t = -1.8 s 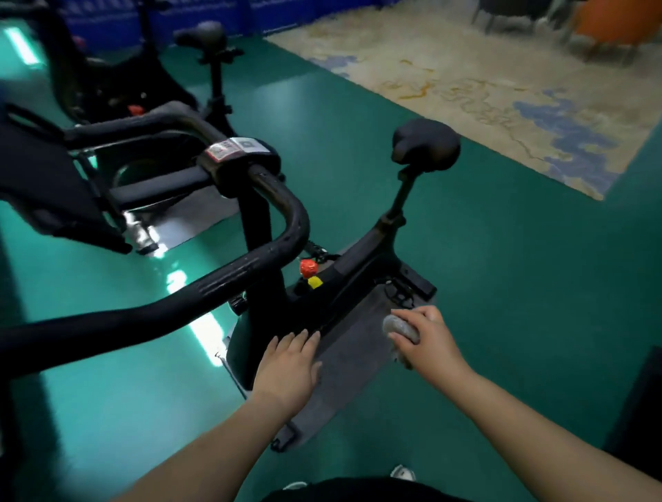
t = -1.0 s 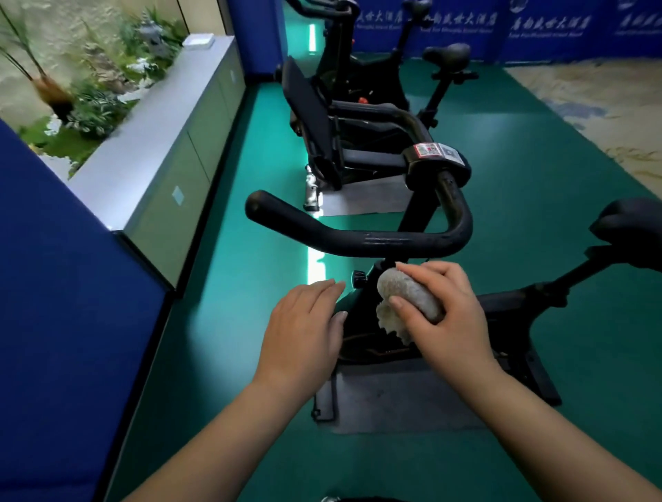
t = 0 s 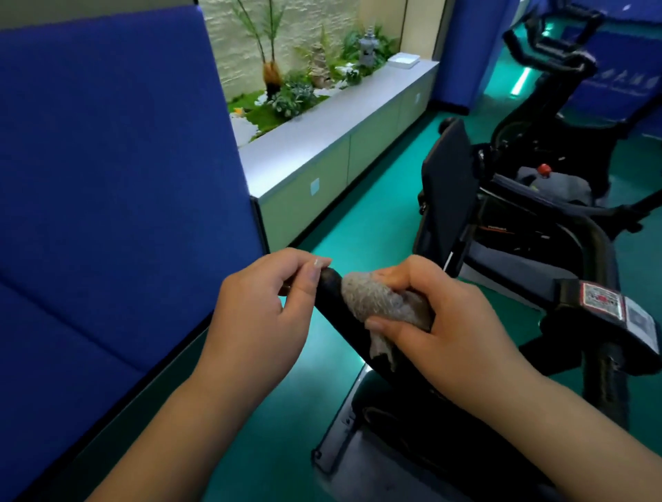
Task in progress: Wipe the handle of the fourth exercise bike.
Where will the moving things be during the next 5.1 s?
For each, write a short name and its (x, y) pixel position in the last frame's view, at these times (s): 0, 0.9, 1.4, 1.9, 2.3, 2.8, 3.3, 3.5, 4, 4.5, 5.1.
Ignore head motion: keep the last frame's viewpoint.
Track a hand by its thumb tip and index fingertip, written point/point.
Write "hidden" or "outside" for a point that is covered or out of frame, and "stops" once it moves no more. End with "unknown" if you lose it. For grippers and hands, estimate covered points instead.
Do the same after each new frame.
grey cleaning cloth: (381, 305) (374, 304) (371, 302) (378, 329) (348, 325) (385, 345) (423, 379) (437, 379) (453, 380) (473, 392) (457, 377)
left hand: (313, 260)/(333, 267) (308, 268)/(325, 267) (304, 275)/(325, 269) (306, 272)/(325, 267) (302, 277)/(323, 265) (319, 308)/(314, 256) (354, 347)/(346, 293) (363, 352)/(352, 298) (379, 346)/(362, 293) (382, 339)/(361, 281) (404, 383)/(376, 316)
right hand: (362, 321)/(374, 293) (359, 321)/(377, 299) (358, 303)/(343, 272) (367, 354)/(354, 313) (347, 346)/(334, 311) (376, 355)/(369, 335) (408, 389)/(395, 355) (416, 384)/(411, 362) (434, 400)/(426, 371) (459, 413)/(446, 391) (434, 391)/(436, 372)

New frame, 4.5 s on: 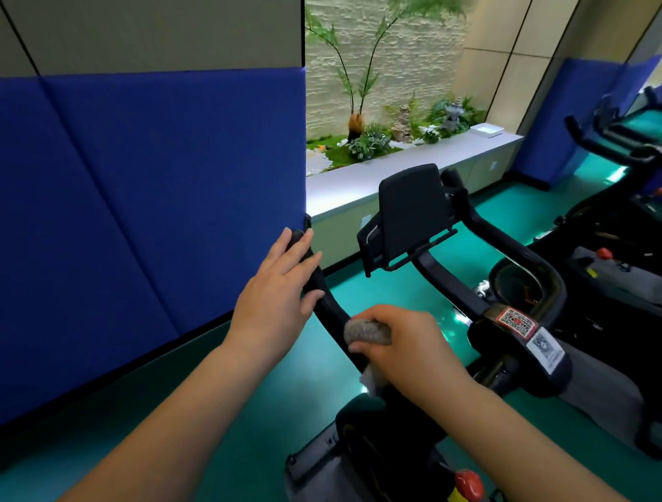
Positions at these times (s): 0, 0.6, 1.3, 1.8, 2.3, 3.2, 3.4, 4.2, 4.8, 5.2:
grey cleaning cloth: (367, 335) (361, 324) (384, 342) (385, 342) (408, 369) (407, 371) (407, 375) (365, 331) (380, 349) (412, 387)
left hand: (322, 287)/(319, 247) (328, 322)/(322, 272) (349, 345)/(328, 287) (350, 347)/(323, 293) (357, 349)/(332, 302) (357, 344)/(336, 301) (357, 346)/(336, 302) (331, 339)/(322, 293) (308, 323)/(316, 272) (338, 350)/(344, 312)
right hand: (353, 346)/(349, 328) (342, 329)/(347, 316) (369, 335)/(363, 338) (369, 349)/(374, 339) (406, 389)/(377, 348) (392, 397)/(378, 359) (399, 391)/(377, 355) (357, 348)/(353, 320) (375, 364)/(373, 343) (412, 410)/(401, 393)

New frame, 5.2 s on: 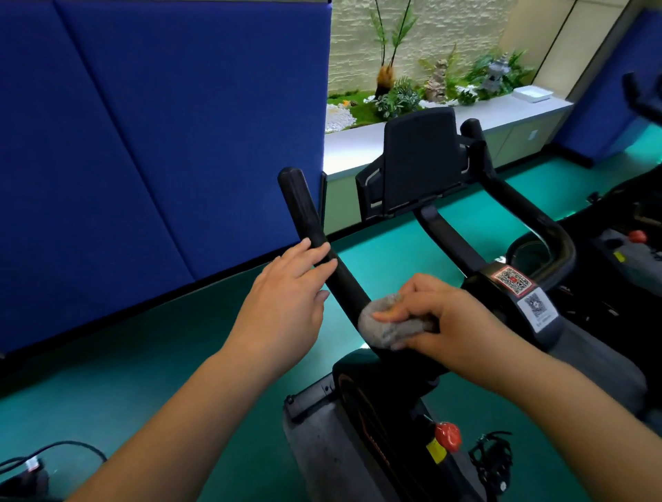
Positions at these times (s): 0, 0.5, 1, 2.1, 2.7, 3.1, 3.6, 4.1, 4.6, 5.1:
grey cleaning cloth: (389, 325) (412, 352) (480, 342) (474, 342) (499, 315) (499, 350) (496, 356) (459, 376) (411, 389) (475, 391)
left hand: (324, 287)/(334, 253) (351, 306)/(357, 277) (383, 322)/(385, 296) (402, 331)/(394, 326) (398, 331)/(393, 330) (397, 331)/(393, 332) (392, 331)/(389, 333) (393, 328)/(390, 332) (403, 327)/(391, 330) (396, 333)/(395, 325)
right hand: (387, 347)/(376, 328) (416, 364)/(394, 346) (472, 354)/(468, 324) (459, 353)/(471, 322) (487, 311)/(498, 294) (488, 342)/(504, 340) (495, 350)/(501, 357) (462, 366)/(465, 369) (428, 376)/(426, 376) (474, 378)/(483, 367)

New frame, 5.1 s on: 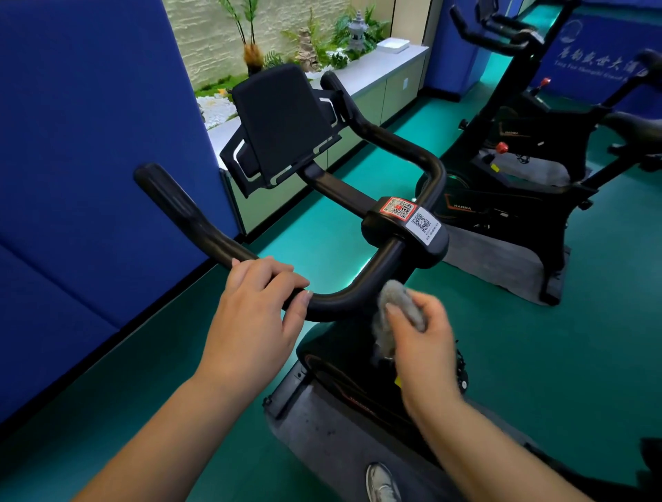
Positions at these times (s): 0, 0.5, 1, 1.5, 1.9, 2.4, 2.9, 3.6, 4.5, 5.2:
grey cleaning cloth: (393, 314) (366, 254) (364, 251) (350, 263) (334, 273) (311, 273) (295, 263) (238, 255) (381, 297) (376, 319)
left hand: (305, 291)/(306, 285) (306, 289)/(306, 286) (304, 293)/(306, 283) (304, 290)/(305, 279) (291, 289)/(257, 236) (255, 279)/(204, 222) (250, 282)/(206, 224) (209, 265)/(189, 212) (267, 288)/(247, 237) (255, 292)/(247, 243)
right hand: (389, 303)/(393, 291) (375, 245)/(351, 249) (381, 245)/(357, 252) (353, 266)/(336, 265) (336, 282)/(322, 276) (302, 280)/(301, 274) (285, 270)/(290, 257) (235, 274)/(226, 259) (374, 294)/(389, 294) (378, 308)/(389, 311)

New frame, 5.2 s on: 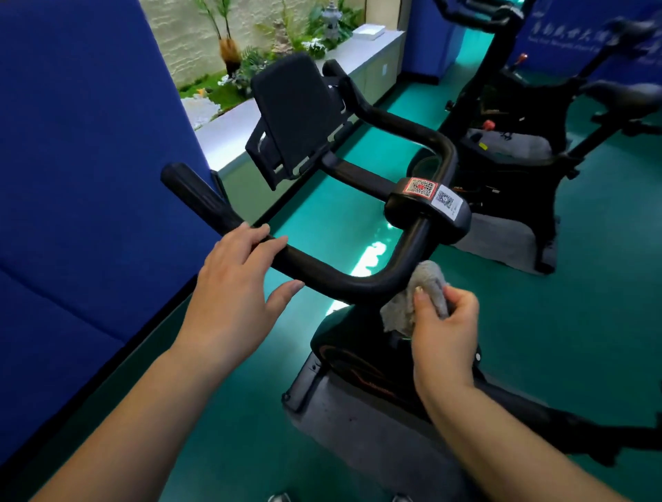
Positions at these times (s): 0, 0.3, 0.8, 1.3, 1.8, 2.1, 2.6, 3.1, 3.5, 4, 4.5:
grey cleaning cloth: (418, 296) (349, 330) (310, 325) (319, 318) (278, 299) (211, 263) (199, 259) (216, 213) (289, 256) (234, 212) (287, 255)
left hand: (300, 281)/(283, 235) (289, 291)/(284, 241) (283, 286)/(285, 239) (220, 218)/(222, 192) (198, 202)/(217, 180) (182, 168)/(206, 158) (188, 164)/(215, 158) (187, 166)/(215, 161) (195, 175)/(216, 171) (193, 173)/(216, 167) (223, 206)/(235, 203)
right hand: (419, 285)/(431, 286) (360, 316)/(369, 322) (321, 307)/(332, 306) (324, 302)/(333, 295) (289, 283)/(293, 277) (223, 245)/(229, 241) (210, 241)/(212, 243) (205, 224)/(216, 167) (287, 271)/(286, 228) (210, 216)/(248, 187) (282, 263)/(289, 236)

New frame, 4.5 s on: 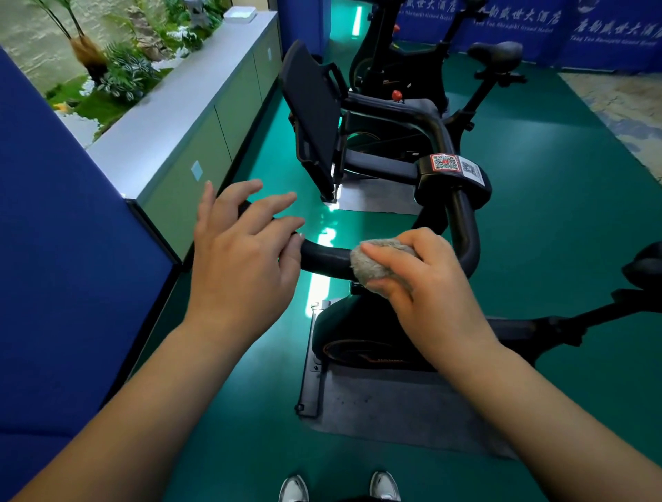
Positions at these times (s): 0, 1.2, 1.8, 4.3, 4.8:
grey cleaning cloth: (376, 263) (300, 344) (178, 342) (231, 74) (245, 50)
left hand: (295, 231)/(296, 224) (221, 409)/(202, 369) (60, 418)/(50, 378) (192, 83)/(195, 77) (209, 55)/(213, 49)
right hand: (375, 272)/(370, 243) (301, 358)/(289, 335) (165, 338)/(172, 315) (228, 67)/(230, 69) (243, 44)/(247, 44)

